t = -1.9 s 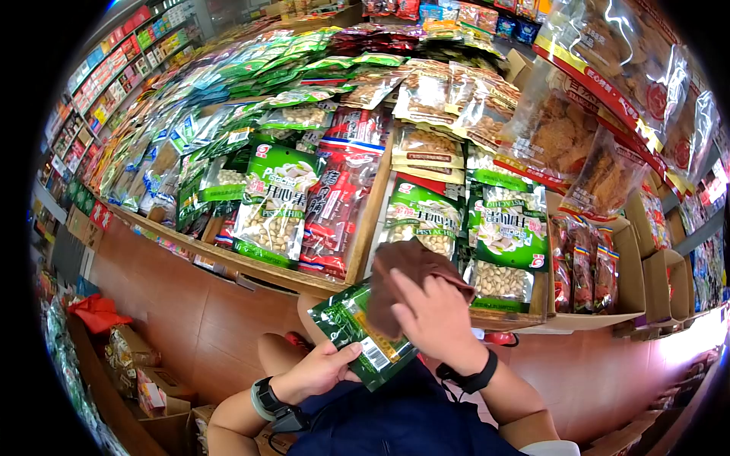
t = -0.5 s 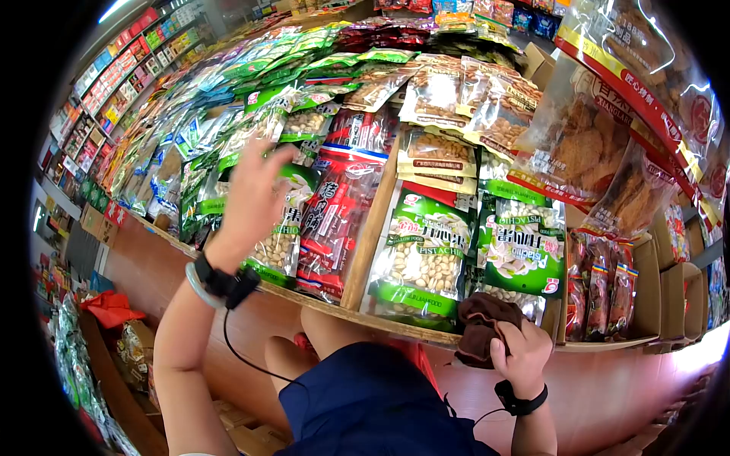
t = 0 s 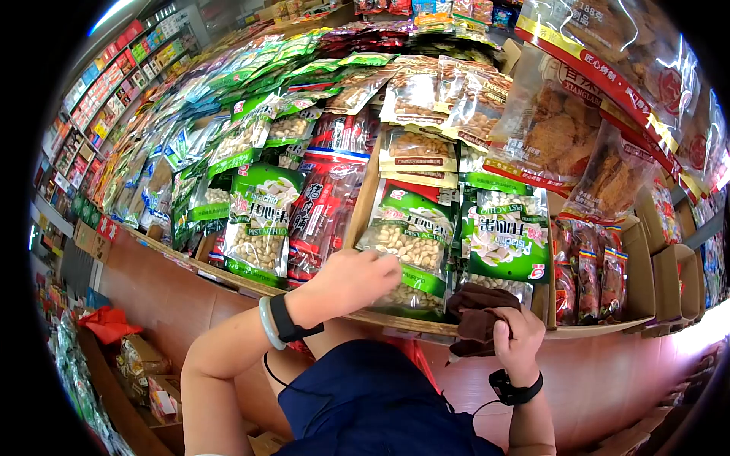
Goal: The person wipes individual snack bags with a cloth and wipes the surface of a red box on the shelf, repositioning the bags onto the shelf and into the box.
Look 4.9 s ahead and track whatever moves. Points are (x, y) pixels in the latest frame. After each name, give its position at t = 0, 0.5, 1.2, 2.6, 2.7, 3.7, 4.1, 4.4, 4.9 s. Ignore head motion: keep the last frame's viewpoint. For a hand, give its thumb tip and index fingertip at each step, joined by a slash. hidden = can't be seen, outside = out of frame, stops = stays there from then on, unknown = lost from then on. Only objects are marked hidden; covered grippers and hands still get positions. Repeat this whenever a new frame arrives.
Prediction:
brown cloth: (479, 317) (507, 323) (381, 286) (472, 327) (387, 324) (430, 308) stops
green pistachio bag: (407, 239) (389, 309) (355, 346) (383, 321) (363, 315) (373, 336) (358, 338) (200, 201) (249, 127)
left hand: (376, 285)/(396, 272) (344, 355)/(355, 352) (331, 381)/(333, 378) (359, 345)/(378, 332) (372, 356)/(384, 344) (342, 357)/(359, 350) (323, 361)/(346, 360) (169, 260)/(193, 251) (210, 172)/(219, 142)
right hand: (495, 317)/(496, 310) (550, 328)/(527, 312) (379, 310)/(382, 282) (483, 358)/(477, 335) (371, 374)/(367, 338) (438, 320)/(442, 313) stops

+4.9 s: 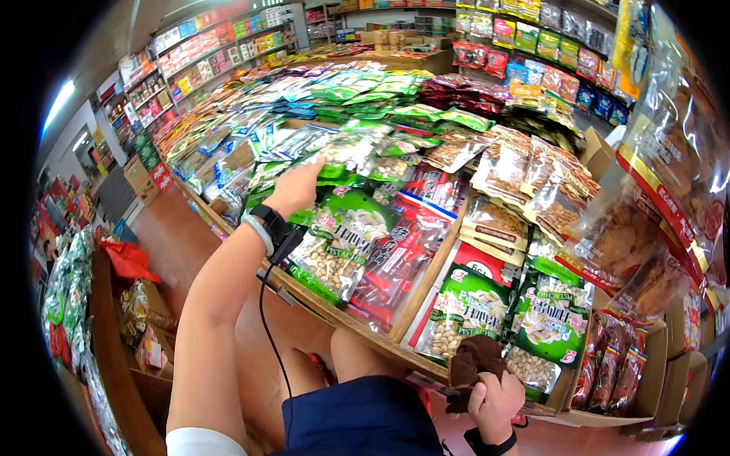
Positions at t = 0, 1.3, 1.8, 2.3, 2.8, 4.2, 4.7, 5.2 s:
brown cloth: (474, 365) (485, 368) (541, 397) (530, 392) (523, 396) (523, 389) (528, 383) (529, 383)
green pistachio bag: (551, 313) (530, 321) (456, 354) (461, 345) (463, 342) (464, 347) stops
left hand: (306, 179)/(322, 155) (509, 305)/(522, 298) (407, 341)/(415, 339) (416, 330)/(419, 328) (421, 328)/(423, 324) (422, 329)/(425, 326) (422, 325)/(421, 330) (413, 318)/(420, 321)
right hand: (480, 380)/(482, 377) (467, 390)/(481, 381) (551, 385)/(561, 385) (544, 376)/(549, 378) (541, 381)/(545, 380) (544, 373)/(546, 372) (552, 367)/(554, 366) (552, 367)/(553, 367)

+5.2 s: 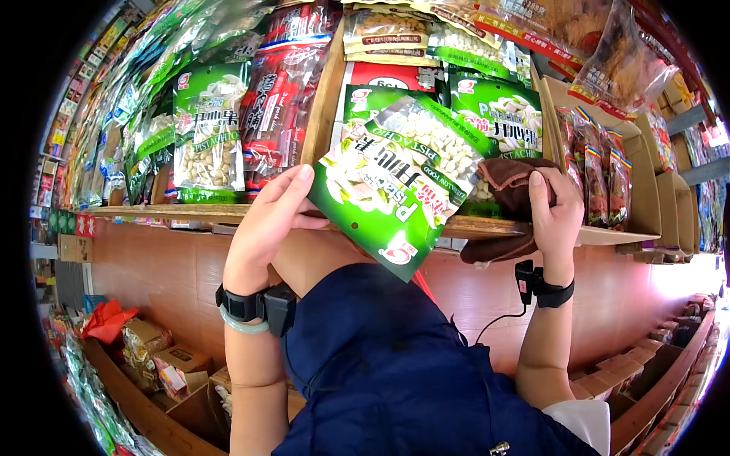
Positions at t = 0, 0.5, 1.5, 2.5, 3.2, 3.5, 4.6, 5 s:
brown cloth: (511, 199) (525, 202) (442, 157) (471, 178) (518, 214) (571, 218) (502, 193) (494, 196)
green pistachio bag: (399, 180) (392, 170) (403, 229) (401, 219) (328, 200) (403, 231) (393, 244) (156, 189)
left hand: (307, 163)/(326, 166) (361, 215)/(364, 187) (368, 262)/(387, 251) (350, 258)/(382, 238) (284, 237)/(302, 220) (347, 261)/(366, 246) (347, 268)/(367, 263) (145, 237)/(170, 214)
right hand: (535, 170)/(536, 170) (565, 176)/(558, 176) (460, 192)/(456, 156) (470, 220)/(487, 209) (604, 213)/(575, 208) (605, 256)/(577, 205) (503, 238)/(516, 234) (523, 206)/(535, 215)

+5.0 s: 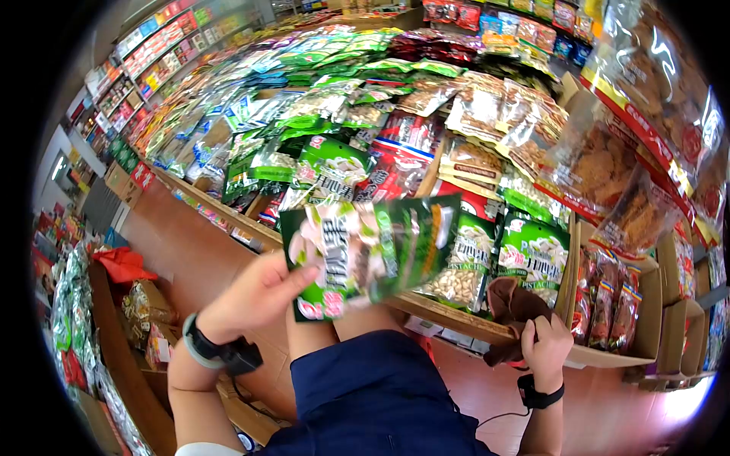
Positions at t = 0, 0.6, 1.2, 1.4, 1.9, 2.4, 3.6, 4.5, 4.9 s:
brown cloth: (513, 313) (511, 312) (516, 311) (522, 313) (546, 318) (548, 316) (472, 256) (462, 258) (463, 254)
green pistachio bag: (367, 253) (241, 71) (293, 99) (295, 98) hidden hidden hidden hidden hidden
green pistachio bag: (530, 260) (530, 260) (530, 260) (530, 260) (530, 260) (537, 265) (477, 308) (425, 286) (414, 290)
left hand: (307, 259)/(324, 253) (230, 99)/(235, 89) (267, 131)/(274, 111) (378, 205)/(392, 189) (505, 250)/(498, 243) (518, 295)/(512, 290) (435, 314)/(450, 309) (399, 307)/(411, 287) (367, 303)/(382, 279)
right hand: (531, 325)/(538, 332) (530, 325)/(535, 331) (534, 321)/(535, 325) (552, 319)/(546, 326) (590, 326)/(567, 324) (578, 324)/(561, 324) (450, 296)/(453, 260) (416, 304)/(418, 269) (452, 290)/(460, 270)

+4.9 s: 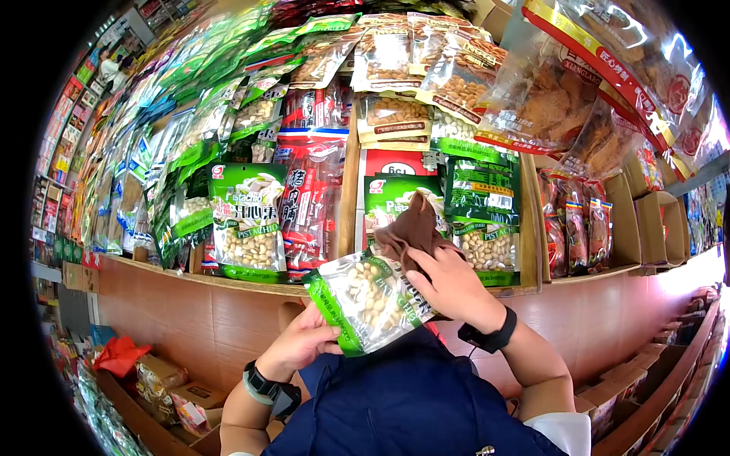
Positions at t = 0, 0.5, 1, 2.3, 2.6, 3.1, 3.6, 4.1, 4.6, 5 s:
brown cloth: (413, 234) (474, 268) (411, 270) (459, 260) (494, 269) (496, 264) (510, 270) (523, 273) (429, 269) (414, 258)
green pistachio bag: (376, 296) (348, 260) (374, 272) (311, 189) (281, 59) (295, 66) stops
green pistachio bag: (482, 186) (482, 186) (482, 186) (482, 186) (482, 186) (482, 186) (484, 201) (413, 289) (391, 270) (373, 297)
left hand: (337, 325)/(341, 289) (308, 310)/(328, 288) (345, 320)/(360, 318) (282, 213)/(291, 185) (258, 67)/(267, 67) (445, 186)/(435, 187) (461, 205)/(462, 202) (349, 277)/(366, 276) (382, 292)/(393, 272) (376, 320)/(388, 300)
right hand: (414, 278)/(416, 252) (528, 258)/(513, 256) (385, 328)/(383, 293) (472, 288)/(482, 281) (513, 274)/(517, 268) (518, 269)/(515, 264) (534, 276)/(524, 271) (560, 268)/(529, 261) (431, 280)/(421, 264) (381, 308)/(371, 267)

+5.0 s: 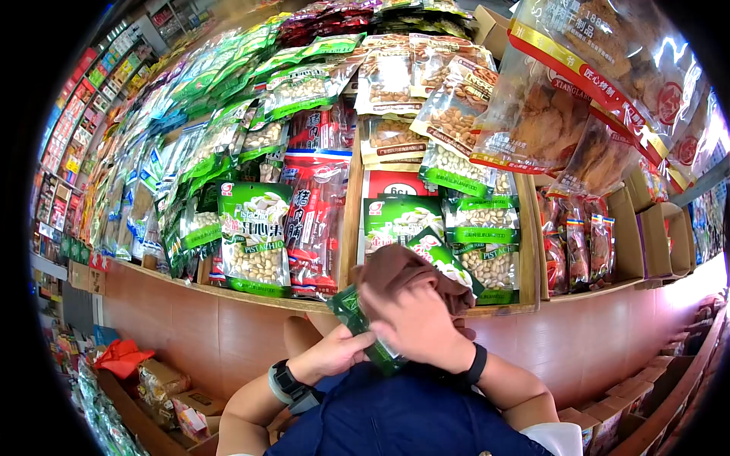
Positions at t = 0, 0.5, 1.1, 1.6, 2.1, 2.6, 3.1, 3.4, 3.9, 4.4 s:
brown cloth: (408, 277) (437, 279) (501, 294) (406, 308) (442, 278) (458, 297) (450, 304) (449, 304) (456, 299) (455, 300)
green pistachio bag: (371, 313) (359, 307) (394, 314) (412, 285) (381, 323) (364, 325) (121, 203) (115, 183) (175, 173) (163, 188)
left hand: (374, 336)/(386, 317) (332, 332)/(343, 312) (332, 337)/(370, 329) (361, 349)/(370, 349) (351, 349)/(360, 348) (330, 325)/(362, 314) (123, 249)/(123, 243) (120, 207)/(108, 199) (157, 210)/(149, 197) (389, 281)/(377, 263)
right hand: (376, 324)/(367, 285) (413, 309)/(423, 287) (553, 273)/(521, 273) (371, 361)/(360, 321) (412, 297)/(419, 273) (429, 316)/(430, 295) (425, 314)/(428, 296) (419, 313)/(426, 294) (421, 309)/(429, 293) (421, 315)/(427, 297)

